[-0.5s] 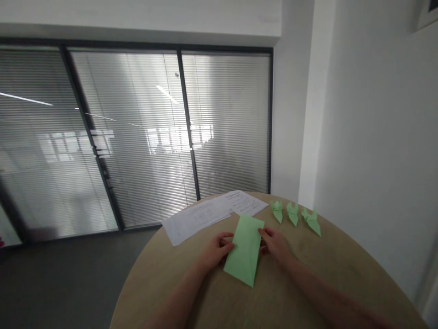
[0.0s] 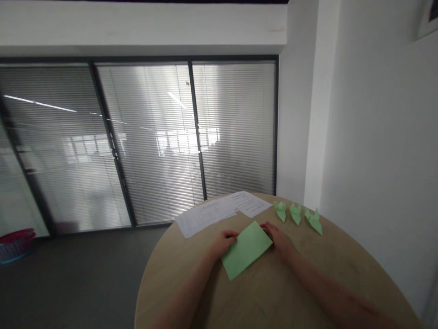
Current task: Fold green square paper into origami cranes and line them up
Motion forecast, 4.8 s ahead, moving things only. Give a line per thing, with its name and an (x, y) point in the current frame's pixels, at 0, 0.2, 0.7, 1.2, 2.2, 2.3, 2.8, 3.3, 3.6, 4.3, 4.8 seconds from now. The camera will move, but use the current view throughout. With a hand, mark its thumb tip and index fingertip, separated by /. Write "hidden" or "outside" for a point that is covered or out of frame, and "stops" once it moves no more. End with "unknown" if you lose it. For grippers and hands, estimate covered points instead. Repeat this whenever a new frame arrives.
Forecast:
green folded paper sheet: (246, 249) (246, 252) (244, 260) (246, 260) (258, 267) (257, 266) (253, 269) (253, 270) (255, 270) (254, 270) (245, 291)
left hand: (237, 240)/(241, 238) (238, 242)/(241, 241) (236, 244)/(238, 246) (234, 246)/(238, 246) (250, 270)/(249, 257) (249, 270)/(248, 255) (250, 269)/(249, 253) (250, 268)/(253, 255) (250, 269)/(253, 256) (253, 268)/(248, 254) (246, 262)/(241, 272)
right hand: (265, 222)/(258, 228) (262, 227)/(258, 230) (259, 234)/(256, 236) unknown

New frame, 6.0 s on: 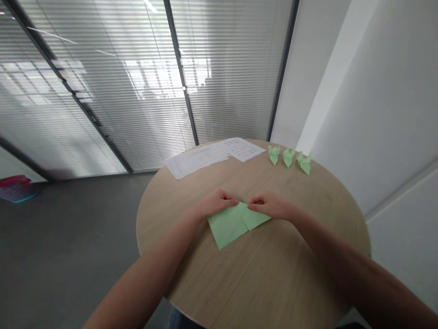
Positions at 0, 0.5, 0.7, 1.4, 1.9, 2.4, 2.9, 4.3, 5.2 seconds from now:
green folded paper sheet: (235, 222) (231, 223) (225, 218) (241, 193) (245, 178) (241, 185) (242, 197) (230, 202) (231, 203)
left hand: (239, 204)/(230, 211) (240, 205)/(235, 212) (233, 200)/(228, 207) (227, 180)/(232, 182) (227, 177)/(227, 169) (234, 189)/(237, 191) (238, 195)/(236, 200) (230, 184)/(231, 190) (228, 187)/(232, 185)
right hand: (248, 207)/(252, 214) (247, 211)/(253, 217) (258, 209)/(265, 215) (251, 186)/(239, 210) (248, 188)/(247, 183) (254, 182)/(250, 178) (251, 191)/(255, 185) (251, 205)/(239, 207) (253, 197)/(242, 191)

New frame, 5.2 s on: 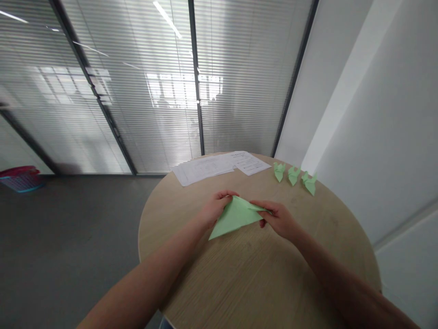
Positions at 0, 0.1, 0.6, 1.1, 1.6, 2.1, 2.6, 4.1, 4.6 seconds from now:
green folded paper sheet: (236, 215) (237, 215) (237, 216) (236, 213) (240, 223) (242, 223) (242, 225) (244, 230) (242, 227)
left hand: (234, 198)/(238, 197) (234, 199)/(239, 197) (233, 199)/(237, 197) (239, 197)/(236, 203) (244, 204)/(242, 209) (243, 204)/(244, 206) (243, 202)/(239, 213) (245, 212)/(240, 220) (243, 209)/(239, 215)
right hand: (258, 212)/(248, 204) (260, 213)/(248, 207) (263, 213)/(248, 211) (260, 216)/(246, 214) (250, 216)/(249, 220) (249, 218)/(250, 223) (250, 219)/(247, 223) (248, 220)/(249, 227) (249, 220)/(250, 227)

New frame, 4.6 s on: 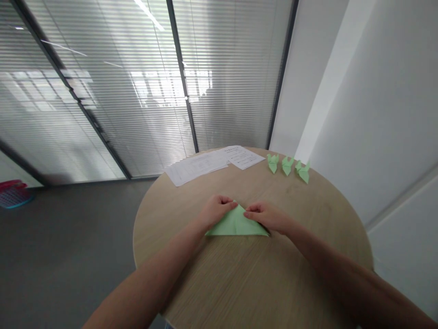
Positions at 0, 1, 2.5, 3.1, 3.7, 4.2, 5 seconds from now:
green folded paper sheet: (237, 223) (231, 209) (231, 208) (231, 208) (236, 202) (240, 205) (246, 224)
left hand: (238, 205)/(234, 211) (230, 192)/(226, 197) (230, 194)/(227, 195) (230, 196)/(229, 197) (228, 191)/(224, 194) (229, 193)/(230, 198) (234, 218)/(238, 220)
right hand: (245, 216)/(246, 222) (249, 201)/(248, 208) (253, 199)/(247, 191) (256, 197)/(247, 192) (247, 202)/(241, 201) (249, 199)/(245, 200) (251, 218)/(245, 217)

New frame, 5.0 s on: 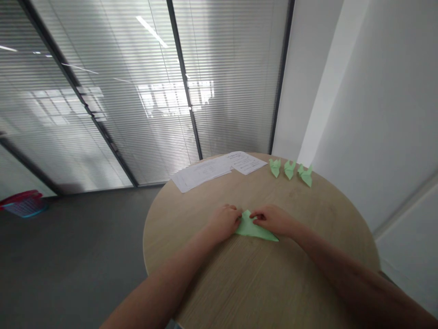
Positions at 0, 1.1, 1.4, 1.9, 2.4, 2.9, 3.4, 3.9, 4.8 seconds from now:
left hand: (239, 222)/(242, 223) (226, 232)/(219, 237) (219, 213)/(220, 220) (237, 223)/(246, 210) (238, 224)/(247, 209) (237, 224)/(247, 209) (238, 225)/(247, 209) (247, 231)/(249, 208) (239, 227)/(246, 210)
right hand: (255, 221)/(250, 220) (254, 219)/(247, 211) (253, 216)/(245, 208) (251, 216)/(247, 212) (261, 220)/(263, 225) (276, 227)/(280, 234) (285, 220)/(288, 227) (270, 203)/(266, 204) (266, 209)/(256, 207)

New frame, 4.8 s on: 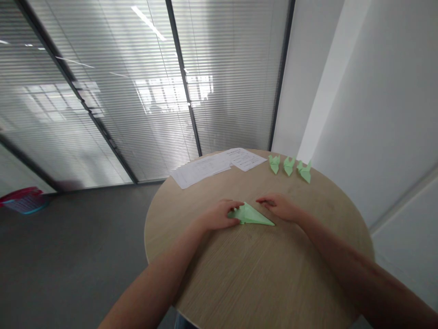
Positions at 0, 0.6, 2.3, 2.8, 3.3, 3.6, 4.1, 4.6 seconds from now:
green folded paper sheet: (249, 216) (242, 205) (250, 190) (240, 198) (239, 196) (238, 196) (236, 195) (232, 196)
left hand: (239, 222)/(245, 205) (233, 211)/(242, 199) (240, 195)/(240, 182) (232, 196)/(240, 182) (231, 193)/(235, 179) (231, 192)/(236, 181) (226, 197)/(234, 194) (220, 187)/(224, 185)

